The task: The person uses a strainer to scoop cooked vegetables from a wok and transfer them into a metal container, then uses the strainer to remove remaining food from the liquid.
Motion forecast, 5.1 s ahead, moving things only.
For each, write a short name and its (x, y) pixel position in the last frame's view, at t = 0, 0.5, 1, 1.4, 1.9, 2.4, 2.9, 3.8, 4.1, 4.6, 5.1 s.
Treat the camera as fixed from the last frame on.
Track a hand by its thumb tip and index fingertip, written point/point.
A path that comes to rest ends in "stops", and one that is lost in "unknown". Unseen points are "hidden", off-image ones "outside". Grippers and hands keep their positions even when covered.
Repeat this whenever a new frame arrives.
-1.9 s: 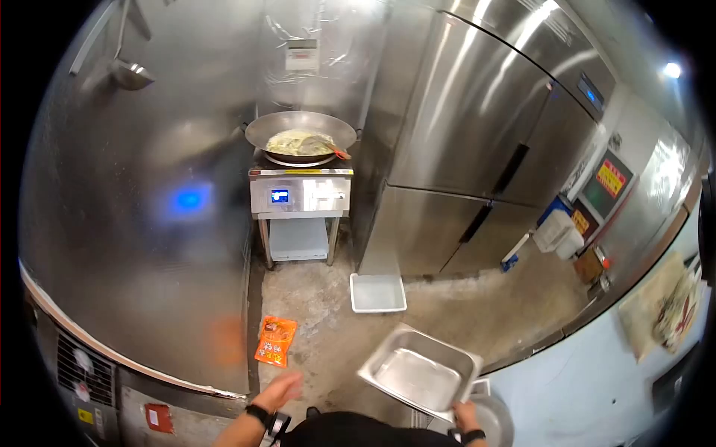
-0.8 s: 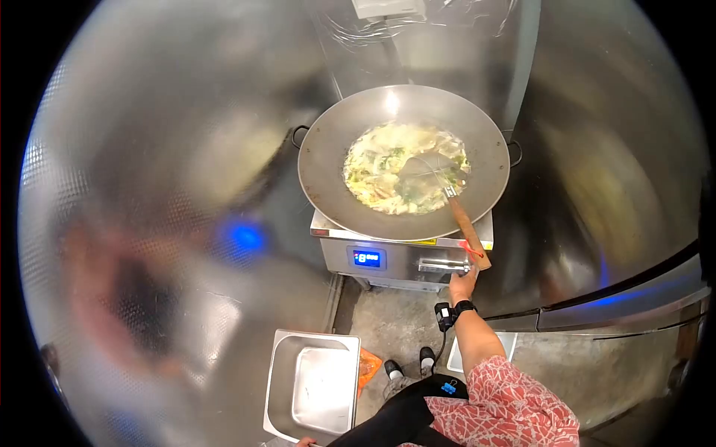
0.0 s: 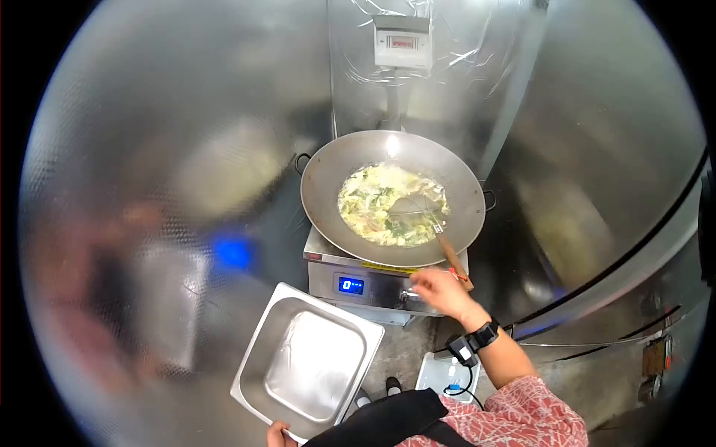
rectangular stainless steel container: (308, 362) (308, 305) (297, 250) (297, 247) (299, 247) (289, 256) (297, 255) (277, 258) (275, 253) (277, 252) (279, 263)
wire strainer with wooden handle: (432, 221) (435, 220) (435, 206) (448, 188) (414, 201) (424, 230) (382, 244) (396, 222) (381, 243) (385, 236) (382, 241)
cooked mixed vegetables: (392, 205) (392, 205) (392, 205) (392, 205) (388, 210) (383, 217) (373, 215) (389, 188) (372, 218) (373, 216) (372, 205)
left hand: (283, 424)/(287, 420) (260, 364)/(268, 346) (273, 301)/(279, 290) (273, 299)/(280, 292) (276, 298)/(283, 294) (263, 308)/(270, 302) (274, 308)/(276, 300) (250, 312)/(256, 301) (246, 304)/(250, 298) (246, 304)/(250, 295) (232, 302)/(240, 294)
right hand: (415, 292)/(412, 281) (458, 252)/(459, 241) (467, 222)/(471, 216) (458, 206)/(461, 204) (445, 213)/(445, 208) (447, 257)/(443, 253) (394, 245)/(395, 252) (398, 271)/(395, 271) (389, 263)/(388, 267) (394, 263)/(392, 263) (397, 263)/(395, 269)

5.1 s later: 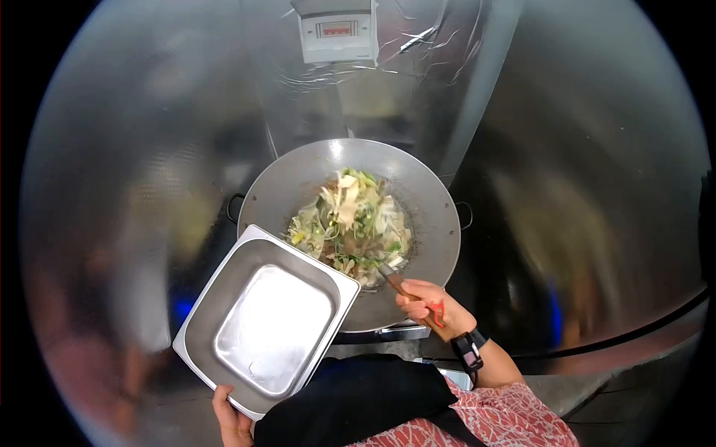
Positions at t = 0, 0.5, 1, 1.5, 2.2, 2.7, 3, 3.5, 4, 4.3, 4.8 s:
wire strainer with wooden handle: (376, 257) (380, 226) (370, 235) (376, 229) (373, 219) (376, 225) (373, 236) (370, 240) (385, 219) (383, 224) (379, 224)
cooked mixed vegetables: (352, 219) (354, 203) (344, 218) (346, 212) (342, 203) (344, 209) (340, 216) (349, 217) (354, 200) (350, 205) (348, 205)
left hand: (228, 385)/(235, 370) (223, 382)/(232, 367) (223, 381)/(231, 368) (217, 375)/(230, 365) (208, 369)/(223, 360) (211, 371)/(227, 362) (212, 372)/(229, 363) (212, 371)/(228, 361) (211, 369)/(227, 359) (209, 367)/(225, 358) (207, 366)/(223, 356)
right hand: (408, 282)/(407, 290) (412, 279)/(405, 281) (414, 268)/(408, 273) (414, 266)/(413, 270) (419, 251)/(422, 258) (420, 255)/(410, 263) (419, 256)/(405, 264) (407, 271)/(409, 277) (413, 260)/(414, 263) (419, 263)/(420, 268) (417, 260)/(421, 270)

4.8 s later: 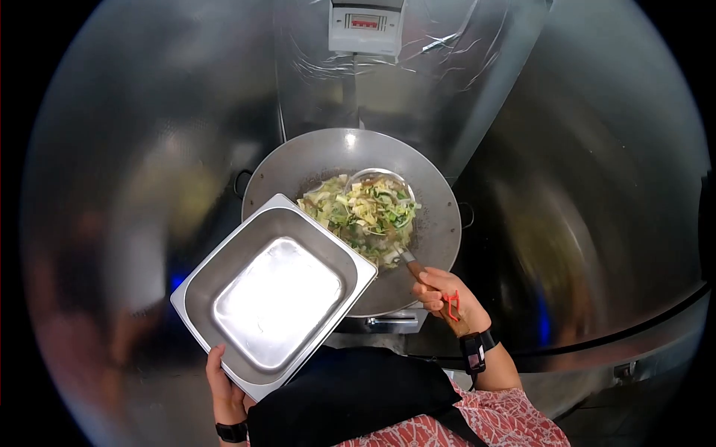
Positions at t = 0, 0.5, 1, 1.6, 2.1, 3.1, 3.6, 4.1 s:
rectangular stainless steel container: (273, 297) (275, 301) (283, 309) (294, 314) (295, 311) stops
wire strainer with wooden handle: (395, 236) (395, 228) (320, 267) (433, 207) (381, 252) (402, 223) (398, 257) (409, 249)
cooked mixed vegetables: (369, 212) (370, 202) (275, 307) (291, 324) stops
left hand: (218, 344)/(231, 335) (221, 346)/(234, 336) (240, 355)/(244, 338) (248, 364)/(255, 357) (245, 366)/(250, 359) (249, 365)/(250, 347) (249, 366)/(238, 343) (248, 366)/(234, 341)
right hand: (423, 272)/(425, 281) (424, 278)/(419, 273) (404, 326)/(391, 292) (455, 248)/(456, 233) (396, 273)/(402, 276) (426, 263)/(424, 267) (426, 282)/(425, 286) (426, 273)/(429, 276)

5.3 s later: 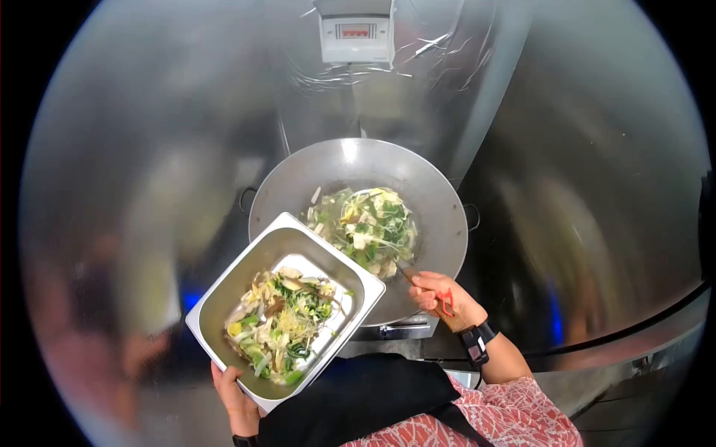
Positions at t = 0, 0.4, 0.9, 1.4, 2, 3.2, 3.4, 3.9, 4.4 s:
wire strainer with wooden handle: (393, 250) (389, 240) (394, 255) (415, 277) (424, 276) (328, 268) (311, 272) (416, 191) (375, 241)
right hand: (417, 276)/(422, 281) (428, 276)/(424, 274) (437, 290)/(430, 290) (454, 312)/(454, 314) (456, 316)/(455, 319) (417, 334)/(399, 298) (408, 332)/(386, 299) (447, 243)/(447, 225) (397, 260)/(403, 262)

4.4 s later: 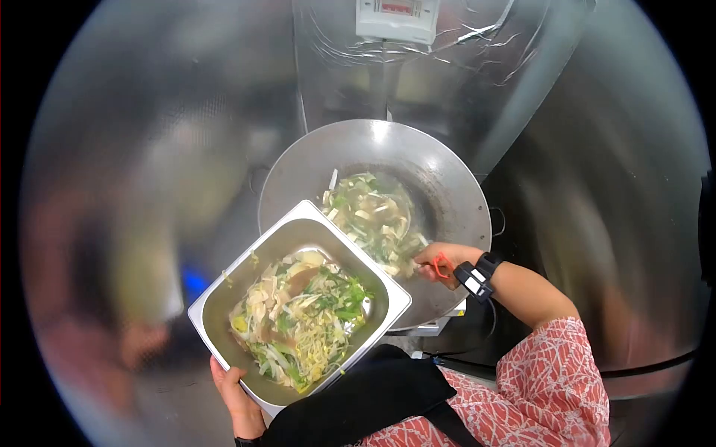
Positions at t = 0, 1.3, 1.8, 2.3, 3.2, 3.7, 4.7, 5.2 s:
wire strainer with wooden handle: (397, 239) (425, 263) (436, 255) (436, 232) (427, 258) (421, 264) (422, 253) (428, 251)
right hand: (417, 263)/(423, 267) (441, 289)/(437, 295) (448, 299)/(444, 296) (453, 297)/(444, 288) (451, 302)/(446, 302) (444, 307)/(437, 298) (452, 296)/(447, 296) (450, 308)/(443, 302)

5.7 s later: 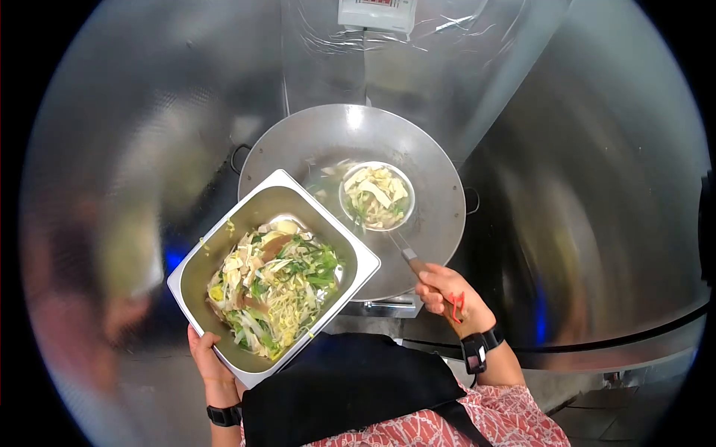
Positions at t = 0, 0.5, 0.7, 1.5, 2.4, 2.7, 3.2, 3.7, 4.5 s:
wire strainer with wooden handle: (390, 229) (406, 237) (426, 263) (427, 263) (397, 200) (328, 230) (405, 161) (398, 203) (351, 188)
right hand: (423, 275)/(421, 277) (441, 283)/(435, 283) (458, 310)/(451, 309) (458, 319)/(447, 312) (436, 293)/(431, 268) (410, 309)/(402, 271) (437, 246)/(439, 215) (435, 240)/(432, 234) (370, 210)/(371, 214)

